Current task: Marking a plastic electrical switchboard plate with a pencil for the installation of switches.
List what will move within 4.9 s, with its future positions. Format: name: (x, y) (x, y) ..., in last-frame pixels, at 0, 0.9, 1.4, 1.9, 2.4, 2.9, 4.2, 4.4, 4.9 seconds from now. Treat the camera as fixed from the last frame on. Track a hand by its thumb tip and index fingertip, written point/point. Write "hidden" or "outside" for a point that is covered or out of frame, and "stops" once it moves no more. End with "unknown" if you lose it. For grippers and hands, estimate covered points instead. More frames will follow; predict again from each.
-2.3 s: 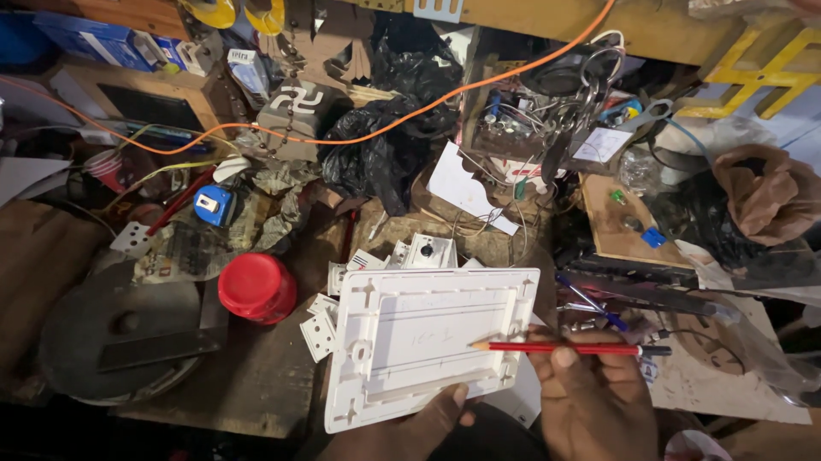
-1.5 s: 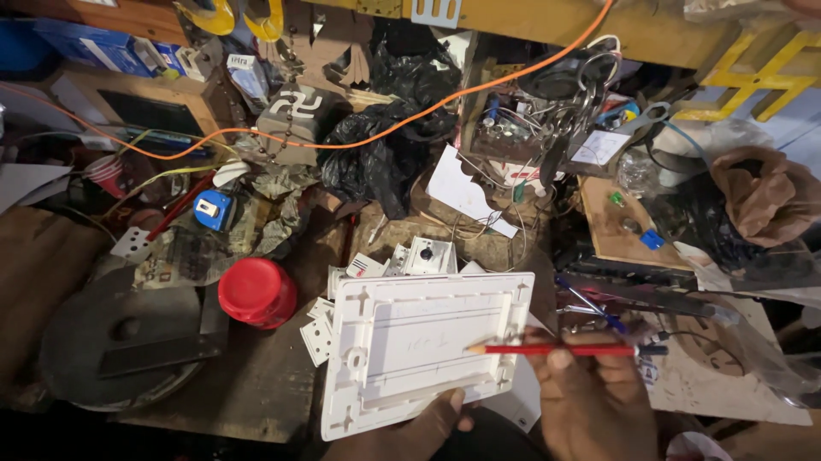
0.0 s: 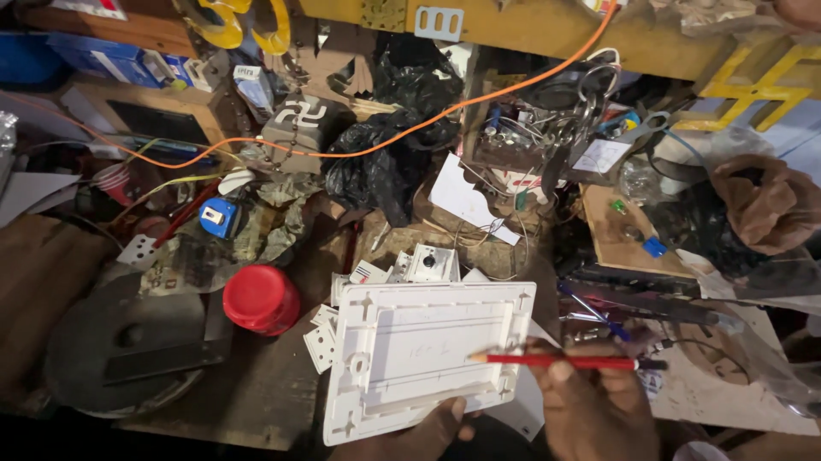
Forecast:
white plastic switchboard plate: (432, 357) (433, 359) (428, 355) (430, 362) (418, 332) (416, 393) (448, 403) stops
red pencil with black end: (568, 361) (568, 364) (560, 375) (574, 351) (611, 363) (601, 375) (588, 351) stops
left hand: (452, 402)/(434, 343) (454, 406)/(442, 352) (449, 401)/(431, 346) (450, 399)/(414, 337) (428, 389)/(424, 330) (401, 348)/(404, 341) (448, 368)/(434, 370) (448, 366)/(431, 371) (449, 371)/(430, 378)
right hand: (563, 373)/(572, 359) (566, 373)/(575, 357) (559, 381)/(565, 370) (568, 363)/(580, 349) (607, 371)/(622, 349) (604, 383)/(603, 361) (583, 361)/(581, 349) stops

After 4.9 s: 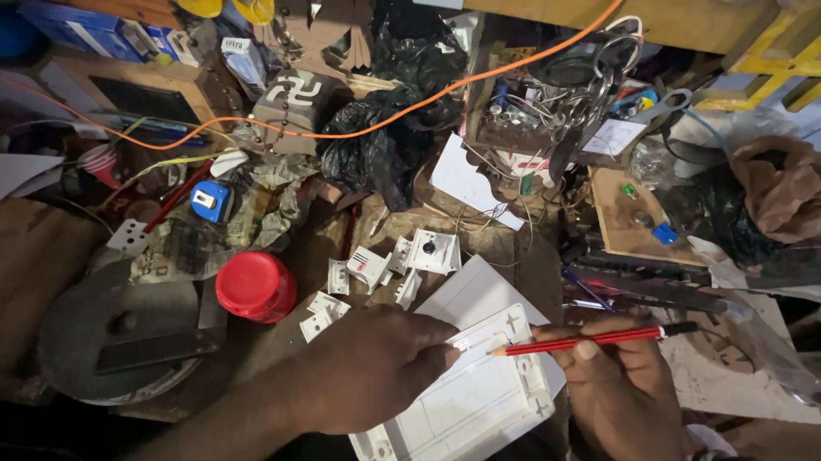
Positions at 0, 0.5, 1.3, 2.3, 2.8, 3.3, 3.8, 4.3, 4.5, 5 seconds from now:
red pencil with black end: (593, 339) (589, 334) (585, 338) (603, 376) (599, 381) (598, 379) (594, 372) (581, 376) (573, 381) (565, 390)
left hand: (451, 358)/(431, 365) (450, 361)/(431, 368) (446, 360)/(433, 367) (449, 358)/(438, 364) (441, 356)/(439, 357) (442, 354)/(442, 354) (449, 360)/(450, 356) (443, 359)/(444, 357) (443, 359)/(440, 357) (442, 358)/(445, 347)
right hand: (590, 349)/(586, 333) (588, 347)/(587, 331) (580, 350)/(582, 336) (592, 386)/(597, 366) (587, 389)/(594, 370) (588, 385)/(593, 372) (608, 375)/(592, 362) (611, 379)/(597, 358) (601, 383)/(596, 360) (608, 381)/(601, 366)

